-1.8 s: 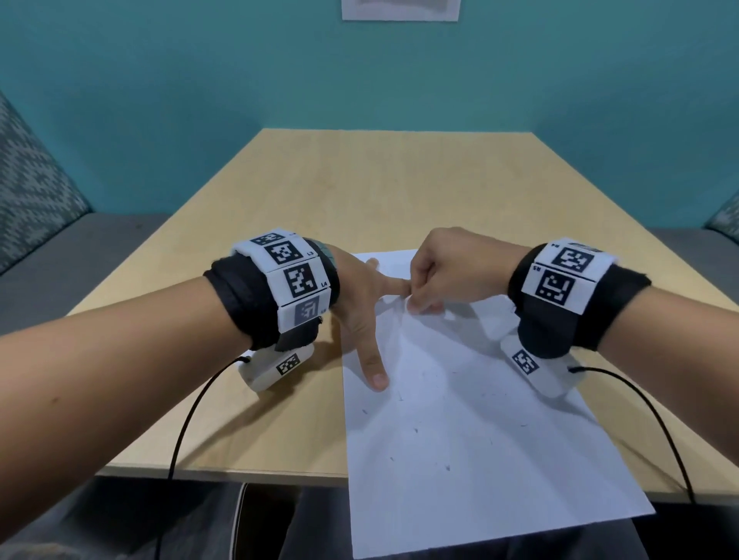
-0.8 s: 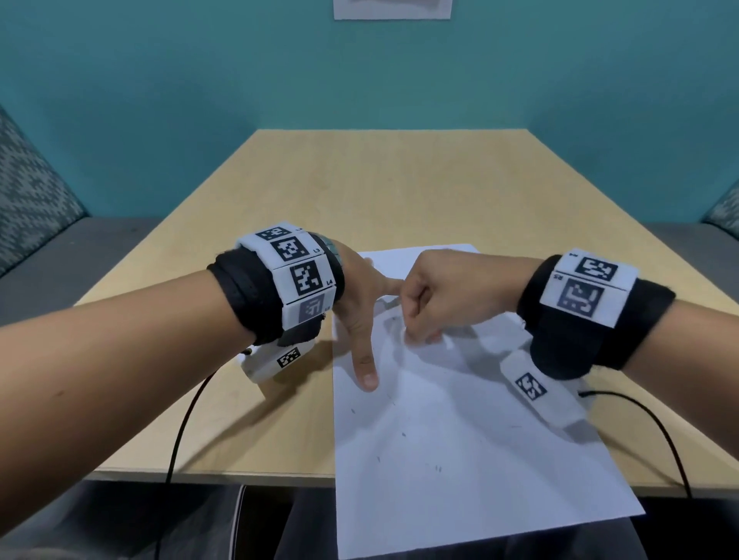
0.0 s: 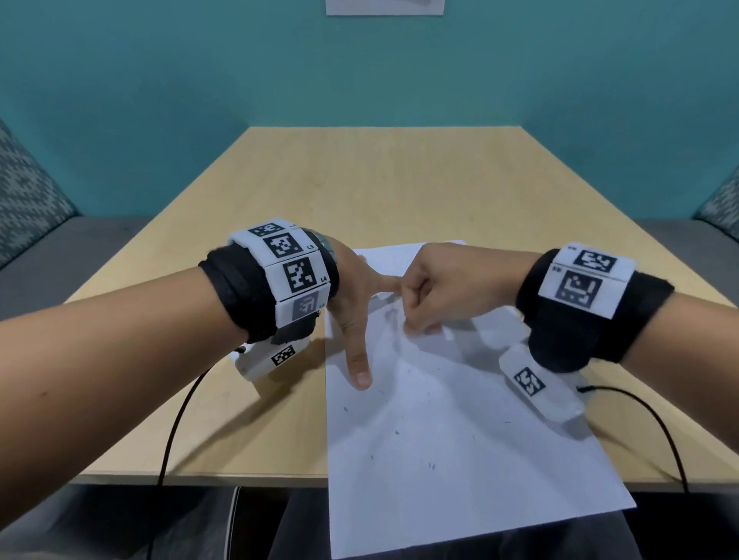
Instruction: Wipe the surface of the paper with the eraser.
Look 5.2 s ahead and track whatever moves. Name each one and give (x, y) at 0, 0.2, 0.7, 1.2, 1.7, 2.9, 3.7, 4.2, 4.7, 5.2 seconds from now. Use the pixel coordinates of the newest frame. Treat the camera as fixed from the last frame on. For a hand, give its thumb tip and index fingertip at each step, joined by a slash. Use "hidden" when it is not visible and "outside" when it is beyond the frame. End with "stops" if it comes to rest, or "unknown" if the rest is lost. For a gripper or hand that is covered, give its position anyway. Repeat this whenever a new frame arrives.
white sheet of paper: (443, 386) (444, 386) (444, 385) (445, 384) (445, 383) (403, 377) stops
small white eraser: hidden hidden hidden hidden hidden (425, 307) (430, 318) (433, 325) (438, 324) hidden
left hand: (369, 386)/(418, 283) (367, 383)/(419, 279) (367, 390)/(420, 277) (368, 392)/(421, 276) (366, 387)/(420, 274) (416, 374)/(434, 282) (416, 375)/(443, 293) (416, 375)/(443, 290) (419, 370)/(443, 290) (422, 374)/(452, 283)
right hand: (412, 326)/(426, 327) (416, 321)/(428, 320) (430, 312)/(443, 311) (433, 309)/(447, 308) (438, 311)/(454, 312) (434, 313)/(440, 313) (439, 322)/(445, 322) (441, 325)/(444, 325) (447, 324)/(450, 322) (454, 311)/(460, 312)

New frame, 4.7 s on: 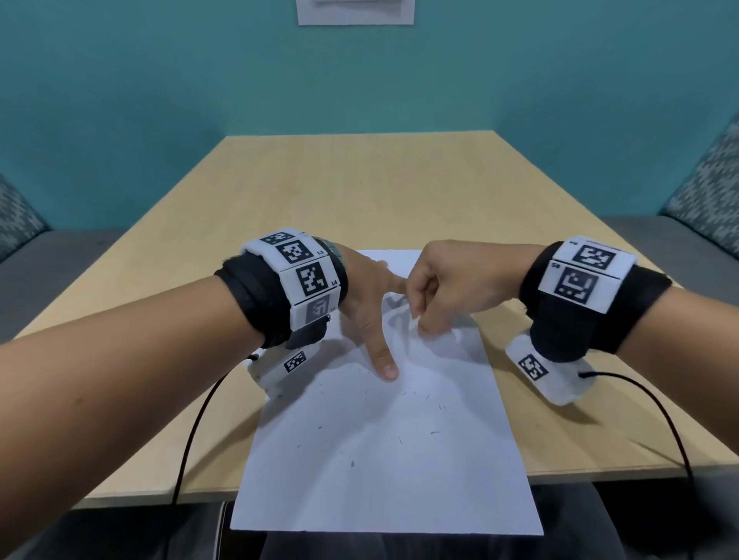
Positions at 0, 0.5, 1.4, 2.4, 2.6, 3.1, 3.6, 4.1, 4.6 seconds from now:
white sheet of paper: (387, 379) (386, 378) (387, 376) (413, 391) (426, 390) stops
small white eraser: (415, 327) hidden hidden (441, 305) (388, 288) (355, 305) (345, 297) (355, 287) (359, 323)
left hand: (396, 374)/(419, 293) (399, 377)/(428, 286) (401, 371)/(432, 282) (315, 341)/(338, 266) (335, 346)/(348, 262) (353, 357)/(370, 276) (351, 357)/(366, 283) (352, 356)/(365, 277) (356, 352)/(375, 278)
right hand: (423, 326)/(426, 324) (430, 313)/(436, 314) (437, 327)/(447, 321) (439, 308)/(445, 308) (386, 291)/(393, 290) (362, 307)/(371, 305) (353, 305)/(364, 303) (362, 296)/(371, 294) (363, 329)/(374, 326)

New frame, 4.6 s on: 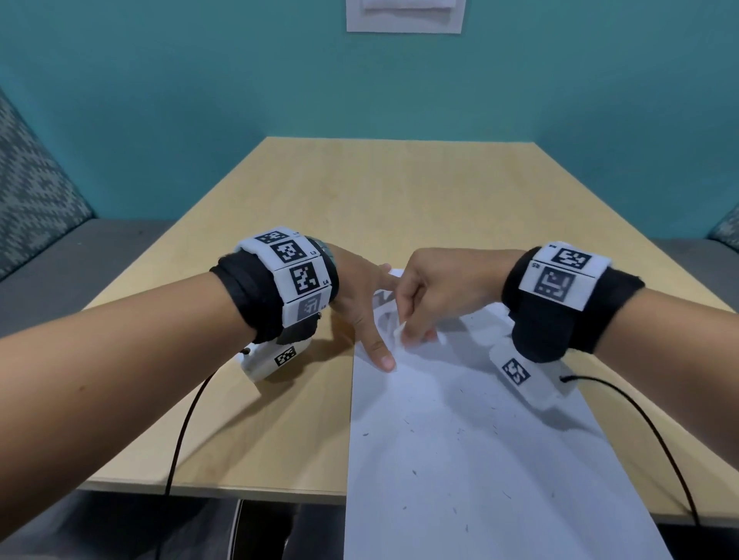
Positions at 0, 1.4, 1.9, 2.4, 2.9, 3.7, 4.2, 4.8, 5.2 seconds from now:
white sheet of paper: (466, 404) (467, 406) (467, 408) (473, 406) (453, 406) stops
small white eraser: (401, 333) hidden hidden hidden (457, 304) (444, 317) (447, 325) hidden hidden
left hand: (396, 362)/(415, 287) (400, 364)/(421, 285) (399, 368)/(422, 287) (393, 364)/(413, 298) (405, 363)/(441, 263) (456, 369)/(462, 281) (458, 373)/(466, 290) (460, 374)/(475, 304) (460, 376)/(469, 291)
right hand: (404, 339)/(416, 337) (424, 302)/(432, 301) (427, 320)/(438, 316) (413, 317)/(423, 314) (462, 310)/(478, 313) (449, 323)/(463, 325) (455, 328)/(468, 327) (459, 339)/(469, 336) (468, 315)/(480, 314)

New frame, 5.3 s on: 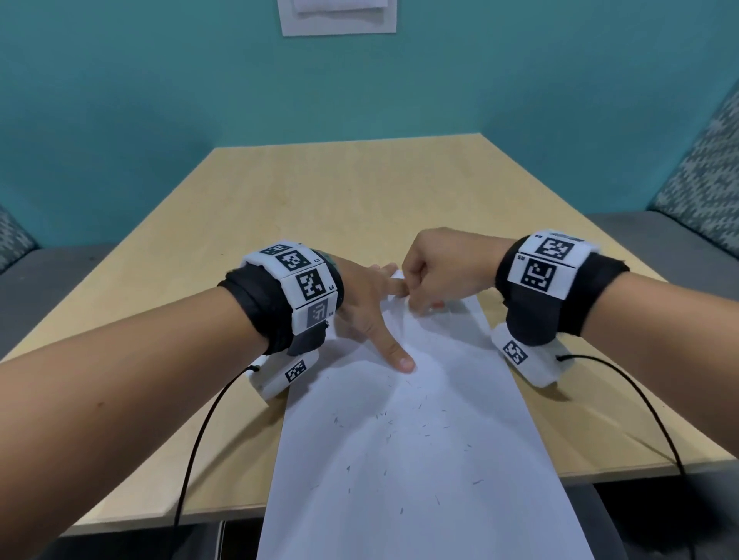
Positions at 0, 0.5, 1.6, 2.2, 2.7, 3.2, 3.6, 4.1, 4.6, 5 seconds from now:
white sheet of paper: (409, 401) (409, 400) (407, 398) (407, 397) (367, 404) (320, 380) (320, 362) stops
small white eraser: hidden hidden hidden hidden (450, 288) (420, 289) (398, 297) (389, 296) (379, 320) (387, 293)
left hand: (410, 369)/(419, 286) (411, 367)/(424, 283) (414, 364)/(434, 286) (414, 364)/(430, 286) (390, 373)/(415, 283) (360, 374)/(359, 315) (360, 386)/(369, 305) (345, 393)/(379, 284) (344, 399)/(388, 290) (342, 395)/(384, 287)
right hand: (415, 311)/(425, 308) (421, 306)/(432, 303) (431, 324)/(443, 321) (431, 322)/(439, 318) (446, 290)/(463, 292) (414, 291)/(430, 295) (394, 296)/(409, 301) (395, 298)/(406, 302) (385, 320)/(398, 318) (390, 298)/(405, 298)

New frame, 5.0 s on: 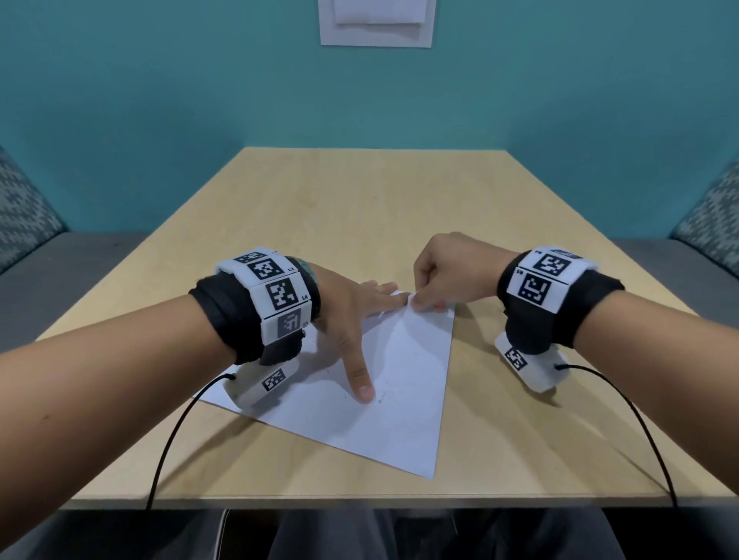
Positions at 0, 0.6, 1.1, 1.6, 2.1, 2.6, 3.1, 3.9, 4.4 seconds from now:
left hand: (364, 397)/(408, 295) (365, 397)/(415, 297) (361, 405)/(416, 305) (363, 409)/(423, 315) (361, 403)/(416, 300) (362, 404)/(417, 295) (361, 401)/(417, 296) (368, 394)/(409, 329) (366, 400)/(405, 320)
right hand: (415, 307)/(430, 307) (412, 310)/(425, 310) (412, 320)/(427, 320) (409, 342)/(424, 341) (418, 322)/(432, 320) (427, 308)/(441, 307) (423, 328)/(438, 326) (396, 360)/(408, 356) (390, 362)/(401, 357)

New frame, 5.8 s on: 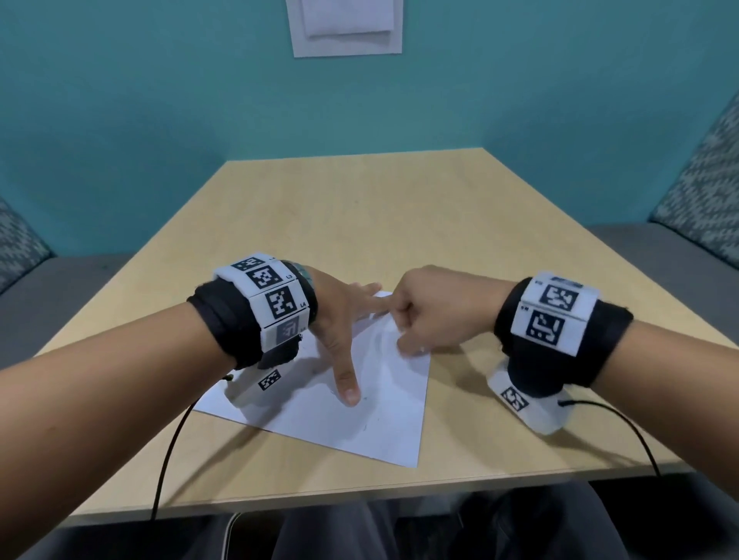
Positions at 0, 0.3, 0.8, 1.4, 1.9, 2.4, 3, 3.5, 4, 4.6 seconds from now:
left hand: (349, 402)/(400, 307) (349, 402)/(403, 306) (342, 412)/(399, 304) (339, 422)/(395, 319) (338, 416)/(399, 310) (338, 418)/(398, 313) (337, 414)/(399, 310) (337, 416)/(397, 313) (338, 416)/(402, 313) (337, 407)/(395, 302)
right hand: (406, 346)/(416, 341) (401, 358)/(411, 352) (398, 351)/(407, 347) (366, 390)/(380, 382) (371, 399)/(385, 389) (382, 377)/(395, 370) (383, 395)/(397, 385) (389, 368)/(402, 361) (393, 337)/(409, 334) (420, 324)/(437, 322)

